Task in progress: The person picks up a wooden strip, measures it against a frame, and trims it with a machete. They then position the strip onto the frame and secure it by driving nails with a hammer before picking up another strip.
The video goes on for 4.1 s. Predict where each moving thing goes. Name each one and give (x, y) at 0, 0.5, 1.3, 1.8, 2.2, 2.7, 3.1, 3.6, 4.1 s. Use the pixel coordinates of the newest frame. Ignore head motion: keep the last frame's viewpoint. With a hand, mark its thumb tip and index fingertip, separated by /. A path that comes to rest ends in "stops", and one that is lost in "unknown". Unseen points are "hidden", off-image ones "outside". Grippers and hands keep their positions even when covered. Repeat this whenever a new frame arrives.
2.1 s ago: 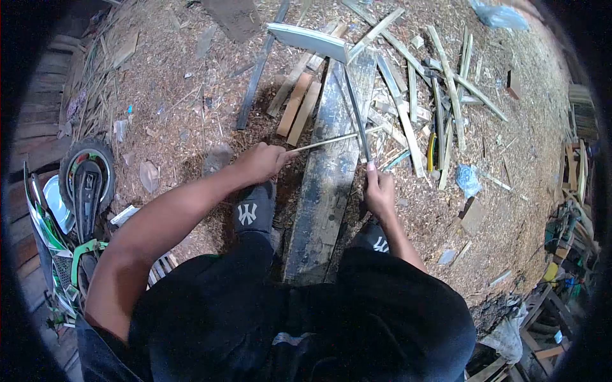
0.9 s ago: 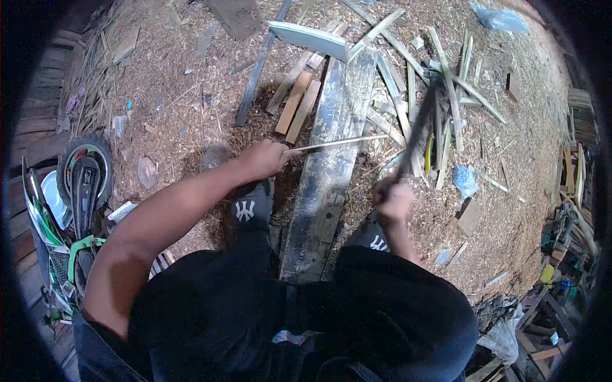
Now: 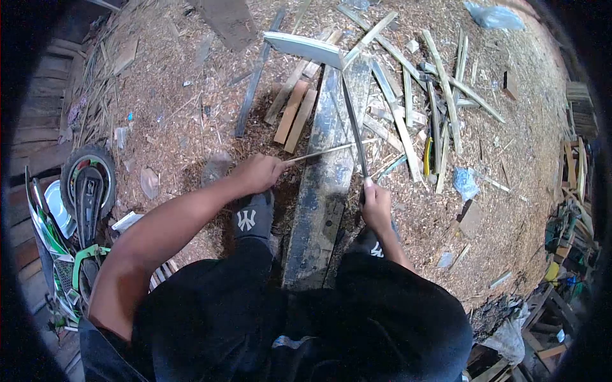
black-handled machete: (358, 141) (354, 142) (411, 135) (420, 127) (367, 140) (359, 142) (356, 147) (358, 146) (418, 146)
left hand: (285, 164)/(281, 168) (285, 171)/(288, 171) (289, 171)/(284, 177) (285, 172)/(286, 173) (289, 171)/(283, 179) (286, 172)/(285, 174) (284, 171)/(288, 171) (288, 169)/(279, 177) (289, 149)/(276, 155)
right hand: (368, 182)/(366, 195) (366, 173)/(366, 195) (392, 184)/(381, 194) (417, 169)/(401, 195) (376, 172)/(378, 198) (372, 174)/(371, 197) (367, 175)/(368, 200) (367, 174)/(364, 197) (416, 175)/(419, 175)

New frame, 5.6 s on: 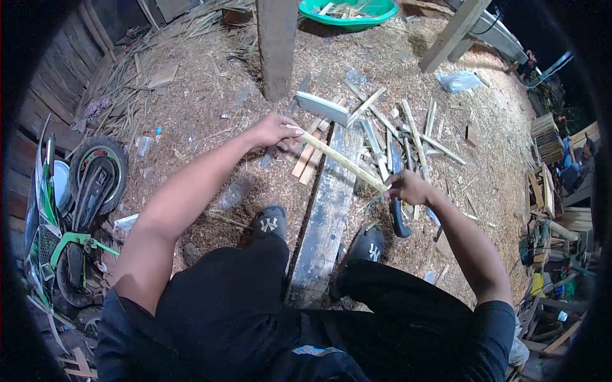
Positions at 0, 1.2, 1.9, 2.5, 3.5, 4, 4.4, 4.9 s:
pale bamboo strip: (338, 158) (409, 135) (416, 125) (400, 120) (399, 127) (399, 129) stops
wooden frame (white board with two slats): (322, 108) (327, 111) (338, 146) (344, 153) (350, 156) (349, 158) stops
left hand: (299, 133)/(299, 135) (311, 91)/(315, 103) (320, 133)/(322, 134) (324, 142)/(324, 140) (331, 142)/(331, 141) stops
right hand: (386, 195)/(385, 192) (408, 154)/(402, 149) (417, 141)/(410, 137) (403, 139)/(400, 134) (386, 141)/(376, 144) (401, 131)/(374, 146) (404, 132)/(373, 147) (406, 134)/(374, 153)

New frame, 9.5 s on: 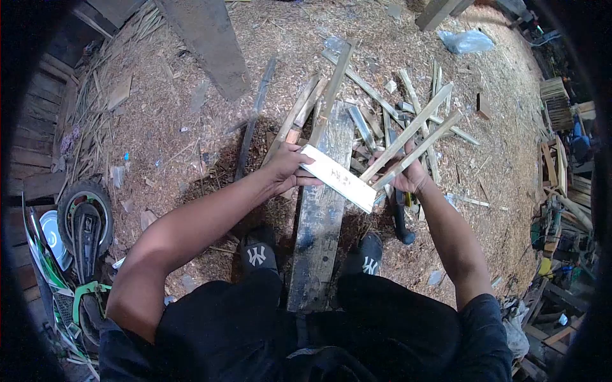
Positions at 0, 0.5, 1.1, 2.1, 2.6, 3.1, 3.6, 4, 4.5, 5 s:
pale bamboo strip: (408, 132) (408, 131) (408, 131) (404, 135) (393, 131) (391, 127) (400, 119) (409, 116) (407, 123) (486, 95)
wooden frame (white board with two slats): (338, 179) (337, 178) (337, 178) (335, 172) (332, 171) (331, 172) (325, 160) (325, 146) (322, 152) (320, 137)
left hand: (313, 159)/(306, 151) (313, 160)/(308, 151) (313, 160)/(307, 152) (309, 156)/(313, 154) (307, 155)/(309, 151) (305, 158)/(303, 154) (300, 150)/(293, 140) (296, 138)/(294, 132) (297, 139)/(292, 137) (290, 132)/(290, 119)
right hand: (412, 137)/(373, 155) (412, 137)/(372, 155) (411, 137)/(372, 153) (423, 140)/(373, 141) (379, 148)/(367, 151) (374, 142)/(370, 147) (380, 133)/(378, 138) (392, 120)/(389, 115) (396, 121)/(392, 116) (526, 141)/(485, 86)

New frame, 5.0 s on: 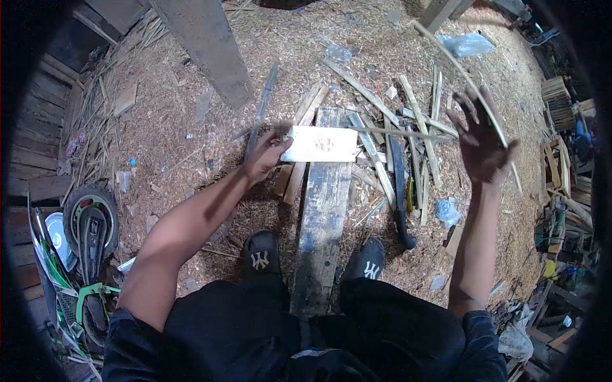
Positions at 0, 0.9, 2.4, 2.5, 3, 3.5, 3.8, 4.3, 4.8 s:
pale bamboo strip: (480, 97) (379, 186) (362, 153) (362, 154) (362, 148) (359, 144) stops
wooden frame (white board with two slats): (320, 144) (323, 131) (316, 143) stops
left hand: (292, 139)/(291, 126) (293, 150)/(287, 135) (295, 168)/(291, 155) (295, 169)/(291, 156) (292, 171)/(300, 142) (278, 171)/(298, 150) (303, 115)/(306, 118) (327, 112)/(324, 123) (327, 126)/(328, 112)
right hand: (521, 141)/(479, 88) (386, 196)/(380, 179) (376, 166)/(372, 171) (376, 164)/(373, 170) (376, 157)/(381, 172) (375, 154)/(377, 161) (375, 154)/(380, 169) (375, 154)/(379, 167) (376, 153)/(377, 159)

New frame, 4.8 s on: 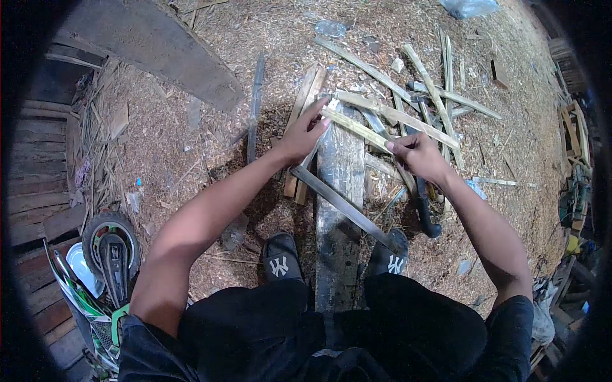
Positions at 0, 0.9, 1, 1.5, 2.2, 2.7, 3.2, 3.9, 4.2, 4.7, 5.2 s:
pale bamboo strip: (365, 134) (362, 143) (363, 143) (363, 142) (368, 144) (369, 143) (367, 142) (380, 145) (390, 148) stops
wooden frame (white board with two slats): (317, 141) (319, 144) (319, 144) (322, 153) stops
left hand: (329, 119)/(328, 101) (326, 148)/(319, 120) (326, 148)/(317, 121) (327, 148)/(321, 125) (323, 137)/(323, 130) (323, 136)/(322, 125) stops
right hand: (389, 144)/(391, 150) (386, 153)/(390, 162) (388, 152)/(391, 161) (389, 151)/(393, 159) (392, 150)/(402, 162) (391, 151)/(397, 161) (389, 150)/(395, 159) (420, 155)/(419, 155) (458, 143)/(452, 148) (452, 170)/(454, 172) (451, 172)/(452, 173)

